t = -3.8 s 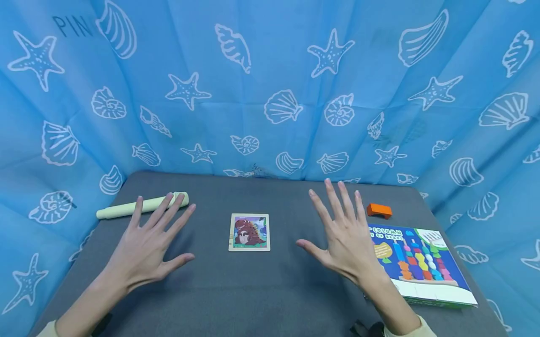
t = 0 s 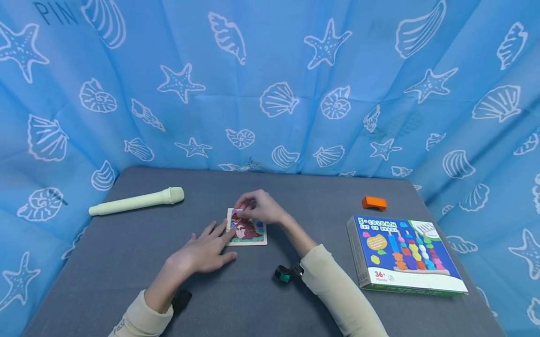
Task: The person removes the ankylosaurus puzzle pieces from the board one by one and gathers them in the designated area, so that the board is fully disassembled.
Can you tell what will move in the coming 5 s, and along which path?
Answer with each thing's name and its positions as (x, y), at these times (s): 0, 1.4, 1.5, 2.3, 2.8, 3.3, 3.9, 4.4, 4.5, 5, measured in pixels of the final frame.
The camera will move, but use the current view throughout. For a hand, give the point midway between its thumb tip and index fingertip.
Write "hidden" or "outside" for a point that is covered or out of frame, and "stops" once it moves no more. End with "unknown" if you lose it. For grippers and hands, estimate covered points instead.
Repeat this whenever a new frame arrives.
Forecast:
purple and red corner puzzle piece: (239, 213) (274, 210) (274, 210) hidden hidden hidden hidden hidden hidden hidden
right hand: (243, 213) (280, 206) (280, 205) (265, 207) (247, 216) (245, 217) (246, 216) (247, 213) stops

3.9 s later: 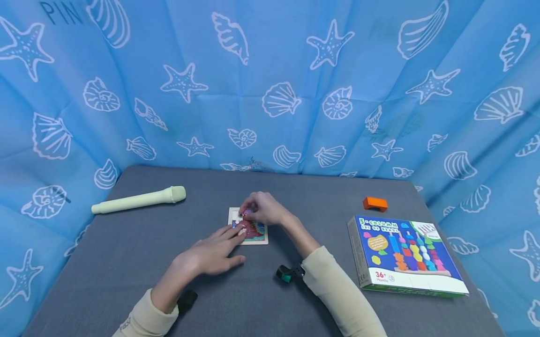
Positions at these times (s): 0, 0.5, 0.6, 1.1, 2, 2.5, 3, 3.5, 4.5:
purple and red edge puzzle piece: (247, 214) (248, 212) (248, 212) (249, 211) (283, 205) (288, 208) (289, 210) hidden hidden
right hand: (247, 215) (249, 213) (249, 213) (250, 211) (287, 202) (293, 206) (296, 205) (288, 205) (259, 218)

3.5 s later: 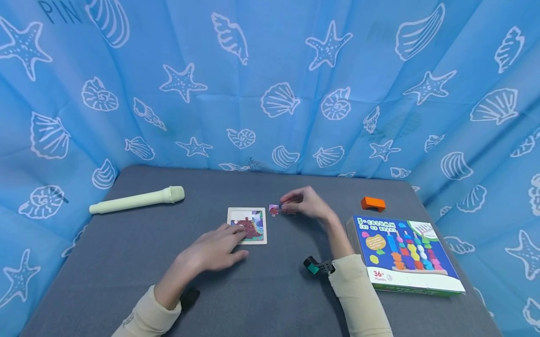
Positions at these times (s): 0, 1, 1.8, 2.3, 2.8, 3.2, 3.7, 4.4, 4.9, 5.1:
purple, white and green corner puzzle piece: (257, 215) (257, 217) (257, 215) (258, 210) (283, 200) (303, 200) (306, 207) stops
right hand: (287, 205) (258, 218) (259, 219) (261, 213) (284, 202) (307, 201) (310, 207) (310, 205) (282, 210) (269, 212)

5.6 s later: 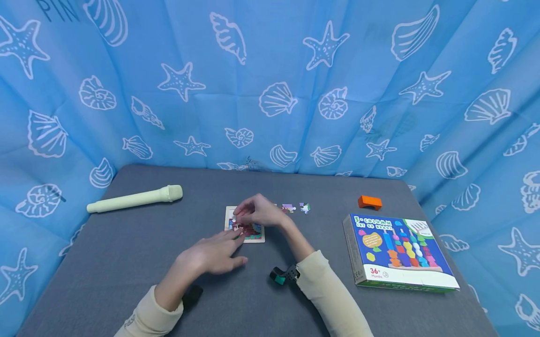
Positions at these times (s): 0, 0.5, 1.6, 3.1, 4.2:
blue, red and white puzzle piece: (234, 224) (233, 223) (236, 220) (273, 224) hidden
right hand: (241, 219) (237, 223) (242, 218) (276, 221) (249, 221)

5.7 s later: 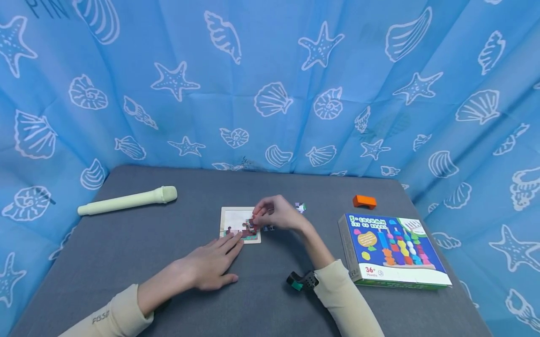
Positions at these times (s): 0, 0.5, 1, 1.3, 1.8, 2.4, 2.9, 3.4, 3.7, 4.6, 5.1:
dark red center puzzle piece: (251, 223) (284, 223) (287, 225) (287, 226) hidden hidden hidden hidden (287, 226) stops
blue and orange edge puzzle piece: (252, 225) (252, 225) (252, 225) (252, 225) (252, 225) (251, 223) (252, 220) (265, 219) (288, 215) (304, 224) (305, 226)
right hand: (259, 219) (289, 216) (293, 220) (290, 217) (266, 221) (254, 225) (254, 223) (270, 219) (291, 214) (308, 221) (288, 218)

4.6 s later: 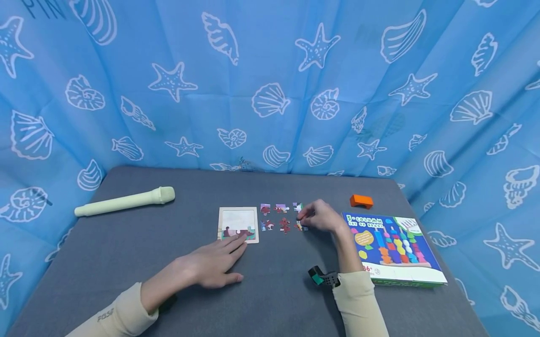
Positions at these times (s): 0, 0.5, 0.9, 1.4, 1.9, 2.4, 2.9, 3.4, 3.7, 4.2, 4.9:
green and dark red corner puzzle piece: (227, 233) (227, 233) (227, 233) (227, 233) (227, 234) (234, 232) (262, 239) (268, 249) stops
right hand: (306, 221) (286, 218) (255, 225) (232, 230) (233, 231) (240, 224) (267, 232) (274, 244) (273, 241) (251, 232) (240, 234)

